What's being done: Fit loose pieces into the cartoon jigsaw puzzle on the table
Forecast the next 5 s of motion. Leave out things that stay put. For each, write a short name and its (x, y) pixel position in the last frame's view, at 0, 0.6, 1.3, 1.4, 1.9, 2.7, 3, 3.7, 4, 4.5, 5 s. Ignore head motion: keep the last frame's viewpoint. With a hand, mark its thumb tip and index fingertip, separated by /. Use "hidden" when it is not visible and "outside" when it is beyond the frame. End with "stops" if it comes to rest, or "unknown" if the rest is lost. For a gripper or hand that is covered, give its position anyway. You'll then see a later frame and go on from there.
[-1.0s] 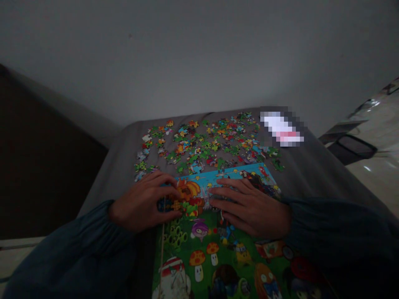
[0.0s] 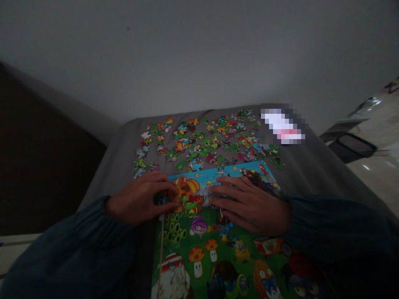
left hand: (178, 205)/(177, 198) (177, 202)/(177, 195) (176, 208)/(176, 201) (176, 209)/(176, 201) (177, 210)/(177, 203) (176, 212)/(177, 204) (177, 213)/(177, 204) (178, 212)/(177, 205) (178, 211)/(176, 204) (178, 210)/(176, 203) (152, 161)/(155, 157)

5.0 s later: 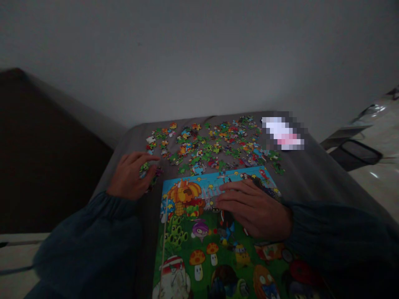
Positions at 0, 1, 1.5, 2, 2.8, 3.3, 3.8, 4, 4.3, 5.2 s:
purple and green puzzle piece: (158, 173) (158, 173) (158, 173) (158, 173) (158, 173) (158, 171) (217, 202) (226, 202) (222, 193) (220, 198)
left hand: (156, 165)/(159, 160) (184, 172)/(181, 165) (173, 161)/(171, 152) (161, 158)/(157, 154) (147, 159)/(144, 156) (161, 171)/(162, 167) (216, 211)/(213, 202) (227, 217)/(223, 205) (218, 204)/(213, 186) (218, 207)/(213, 197)
right hand: (230, 209)/(215, 208) (231, 212)/(224, 221) (229, 214)/(224, 221) (229, 215)/(225, 222) (230, 215)/(224, 223) (230, 214)/(223, 223) (227, 212)/(220, 193) (227, 206)/(224, 202) (228, 198)/(223, 191) (223, 214)/(223, 213)

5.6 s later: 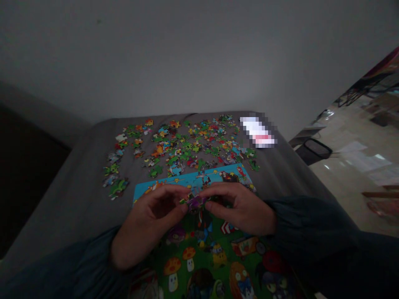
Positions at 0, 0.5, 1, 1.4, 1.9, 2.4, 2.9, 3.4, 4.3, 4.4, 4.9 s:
purple and green puzzle piece: (190, 202) (193, 203) (196, 212) (195, 218) (191, 218) (191, 213) (193, 206) (199, 207) (195, 207) (193, 209) (192, 212)
dark purple puzzle piece: (201, 201) (205, 201) (204, 215) (209, 217) (206, 216) (208, 211) (210, 205) (216, 207) (212, 206) (210, 208) (208, 210)
left hand: (191, 206)/(188, 198) (193, 204)/(192, 200) (196, 213)/(197, 206) (197, 219)/(200, 215) (198, 219)/(200, 223) (186, 211)/(190, 208) (94, 152)/(95, 152) (112, 161)/(111, 156) (121, 163)/(121, 155) (124, 164)/(126, 156) (128, 129)/(131, 124)
right hand: (207, 204)/(195, 202) (204, 203)/(203, 209) (199, 223)/(202, 231) (205, 226)/(207, 234) (203, 222)/(201, 226) (203, 216)/(199, 218) (205, 211)/(204, 214) (211, 210)/(218, 219) (206, 212)/(207, 214) (206, 212)/(207, 214) (203, 216)/(202, 217)

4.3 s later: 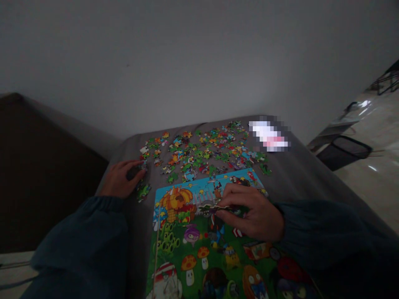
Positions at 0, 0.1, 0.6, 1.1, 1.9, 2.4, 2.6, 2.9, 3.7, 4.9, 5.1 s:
purple and green puzzle piece: (206, 208) (205, 210) (205, 212) (205, 211) (204, 211) (205, 211) (208, 201) (207, 205) (219, 184) (224, 174) (224, 173)
dark purple puzzle piece: (221, 208) (220, 210) (219, 212) (218, 211) (218, 211) (219, 211) (222, 201) (221, 205) (228, 182) (233, 172) (233, 173)
dark green puzzle piece: hidden hidden hidden hidden hidden hidden hidden hidden (203, 167) (221, 168) (220, 167)
left hand: (145, 171)/(145, 164) (147, 172)/(149, 165) (150, 143)/(152, 138) (177, 158)/(180, 148) (181, 155)/(174, 153) (176, 151)/(169, 156) (172, 145)/(169, 150) (182, 156)/(182, 150) (202, 164)/(197, 168) (223, 177)/(219, 180) (226, 177)/(219, 180)
right hand: (216, 213)/(217, 215) (216, 213)/(217, 215) (214, 217)/(213, 218) (213, 217)/(212, 217) (214, 217)/(213, 217) (215, 216)/(213, 217) (215, 206)/(218, 210) (216, 210)/(216, 212) (220, 186)/(227, 194) (226, 175)/(234, 184) (226, 175)/(234, 185)

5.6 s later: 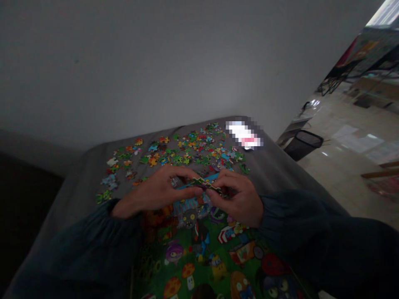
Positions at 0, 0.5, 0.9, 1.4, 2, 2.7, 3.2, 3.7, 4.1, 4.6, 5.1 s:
purple and green puzzle piece: (204, 185) (201, 188) (201, 191) (201, 192) (200, 193) (203, 196) (202, 200) (202, 202) stops
dark purple puzzle piece: (216, 189) (214, 189) (214, 191) (213, 192) (213, 192) (214, 195) (214, 199) (213, 200) stops
dark green puzzle piece: (196, 180) (195, 185) (194, 187) (194, 188) (193, 189) (196, 191) (195, 197) stops
orange puzzle piece: hidden hidden hidden hidden hidden (140, 250) (162, 293) (159, 277) (165, 257) (166, 267) (162, 280)
multicolored puzzle piece: hidden hidden hidden hidden hidden (136, 250) (139, 296) hidden hidden hidden (141, 271)
left hand: (201, 186)/(200, 184) (156, 165)/(164, 158) (161, 165)/(165, 163) (157, 159)/(157, 157) (154, 159)/(150, 160) (151, 254)/(151, 259) outside/(161, 296) outside outside outside (143, 284)/(154, 272)
right hand: (208, 190)/(211, 197) (208, 191)/(213, 199) (207, 194)/(213, 201) (206, 195)/(212, 202) (206, 196)/(213, 203) (209, 200)/(215, 206) (209, 203)/(215, 210) (207, 205)/(214, 211) stops

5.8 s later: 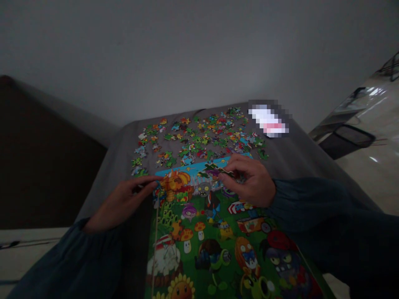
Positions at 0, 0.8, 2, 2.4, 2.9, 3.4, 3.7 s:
orange puzzle piece: (177, 228) (177, 228) (177, 228) (177, 228) (177, 228) (175, 223) (169, 188)
multicolored puzzle piece: (160, 183) (163, 197) (163, 193) (163, 193) (161, 196) hidden hidden
left hand: (161, 185)/(163, 183) (163, 202)/(167, 197) (167, 196)/(166, 192) (168, 195)/(164, 193) (168, 205)/(165, 198) (173, 234)/(179, 216) (168, 199)/(168, 183)

